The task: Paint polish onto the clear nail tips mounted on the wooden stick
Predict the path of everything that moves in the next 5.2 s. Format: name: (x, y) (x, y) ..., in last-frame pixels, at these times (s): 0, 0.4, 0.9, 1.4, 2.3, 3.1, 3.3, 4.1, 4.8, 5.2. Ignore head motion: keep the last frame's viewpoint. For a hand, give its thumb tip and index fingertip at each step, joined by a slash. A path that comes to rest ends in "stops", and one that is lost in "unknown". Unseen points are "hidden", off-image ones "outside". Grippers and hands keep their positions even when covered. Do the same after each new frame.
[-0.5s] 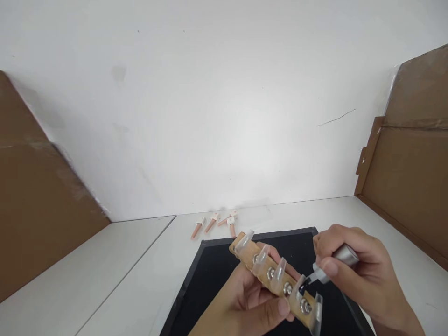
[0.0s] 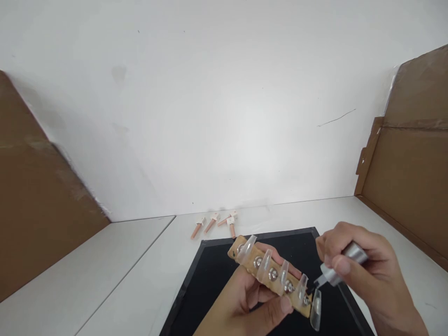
wooden stick with clear nail tips: (273, 276) (278, 277) (275, 280) (272, 283) (272, 291) (274, 293) (270, 280) (252, 272) (260, 273) (263, 278)
silver-capped nail polish brush: (342, 265) (337, 262) (339, 261) (339, 258) (341, 232) (328, 240) (331, 240) (340, 236) (318, 270) (313, 272)
right hand: (328, 257)/(331, 277) (310, 254)/(325, 277) (321, 254)/(327, 274) (315, 247)/(327, 270) (337, 213)/(329, 227) (327, 233)/(319, 238) (328, 235)/(324, 242) (337, 227)/(332, 241) (315, 270)/(304, 277) (307, 273)/(295, 279)

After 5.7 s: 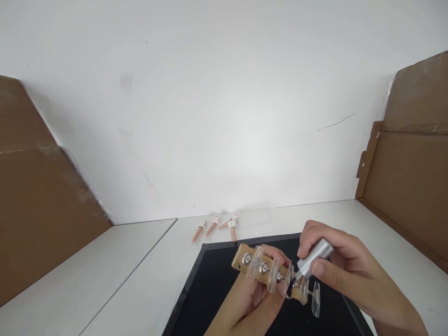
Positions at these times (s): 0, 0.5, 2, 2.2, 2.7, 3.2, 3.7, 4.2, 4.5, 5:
wooden stick with clear nail tips: (272, 273) (271, 278) (272, 296) (272, 297) (273, 294) (280, 291) (285, 286) (283, 293) (280, 295) (284, 289)
silver-capped nail polish brush: (314, 259) (318, 250) (329, 254) (329, 254) (329, 255) (326, 258) (316, 264) (320, 259) (324, 258) (318, 266)
left hand: (292, 281)/(286, 268) (290, 285)/(284, 272) (285, 309)/(286, 290) (283, 319)/(284, 293) (285, 306)/(285, 290) (290, 294)/(288, 280) (298, 287)/(294, 278) (293, 295)/(292, 282) (291, 298)/(291, 284) (296, 287)/(295, 278)
right hand: (309, 260)/(300, 267) (312, 248)/(308, 255) (321, 253)/(316, 259) (324, 254)/(318, 260) (325, 257)/(318, 261) (320, 263)/(314, 265) (301, 268)/(304, 273) (303, 260)/(307, 266) (315, 261)/(312, 264) (303, 271)/(306, 278)

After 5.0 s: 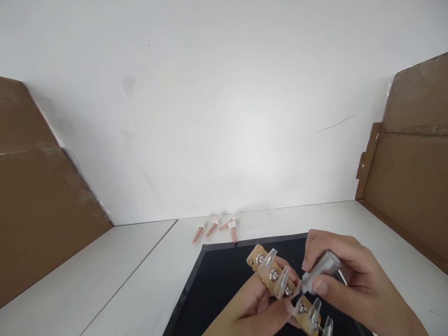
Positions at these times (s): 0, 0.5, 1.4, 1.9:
wooden stick with clear nail tips: (286, 294) (279, 301) stops
left hand: (298, 292)/(297, 283) (292, 308)/(290, 288) (293, 305)/(290, 290) (293, 297)/(292, 294)
right hand: (305, 278)/(309, 284) (314, 269)/(313, 274) (320, 278)/(314, 284) (318, 277)/(313, 281)

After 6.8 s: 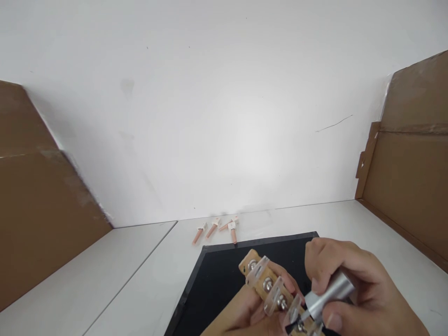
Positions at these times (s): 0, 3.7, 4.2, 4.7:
silver-capped nail polish brush: (327, 298) (322, 294) (327, 283) (326, 280)
right hand: (312, 322)/(318, 311) (300, 307)/(315, 310) (304, 281)/(317, 289) (307, 282)/(317, 291)

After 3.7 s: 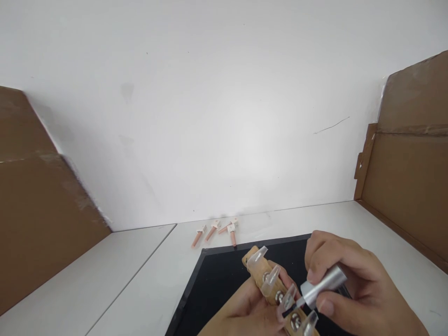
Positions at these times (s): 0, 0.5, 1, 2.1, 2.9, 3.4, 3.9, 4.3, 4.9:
wooden stick with clear nail tips: hidden hidden (271, 302) hidden hidden (262, 302) (251, 279) (251, 281) (251, 284)
silver-capped nail polish brush: (321, 287) (324, 278) (324, 276) (322, 288) (327, 282) (330, 272) (325, 287) (323, 287) (321, 287)
right hand: (301, 298)/(314, 302) (304, 277)/(316, 283) (307, 278)/(316, 285) (303, 298)/(311, 302) (309, 286)/(321, 290) (310, 273)/(317, 273) (312, 301)/(313, 301) (309, 306)/(307, 298) (309, 299)/(307, 291)

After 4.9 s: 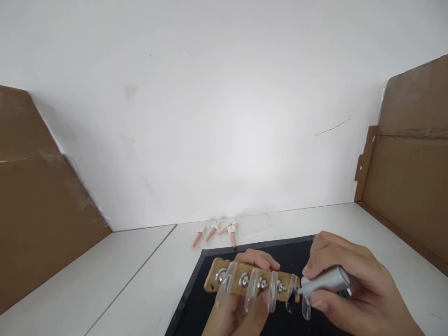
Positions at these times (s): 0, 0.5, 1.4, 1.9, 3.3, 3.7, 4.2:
wooden stick with clear nail tips: (255, 283) (256, 282) (254, 288) (256, 285) (261, 290) (257, 288) (259, 296)
silver-capped nail polish brush: (323, 284) (323, 283) (326, 279) (326, 282) (325, 277) (331, 279) (326, 273)
left hand: (266, 279)/(266, 272) (269, 280)/(267, 272) (265, 283)/(266, 279) (259, 272)/(267, 277) (270, 284)/(271, 279) (271, 292)/(267, 278) (273, 298)/(272, 286)
right hand: (312, 294)/(309, 289) (315, 297)/(311, 292) (318, 284)/(313, 282) (314, 290)/(311, 289) (310, 283)/(312, 284) (323, 285)/(316, 286) (310, 273)/(315, 277)

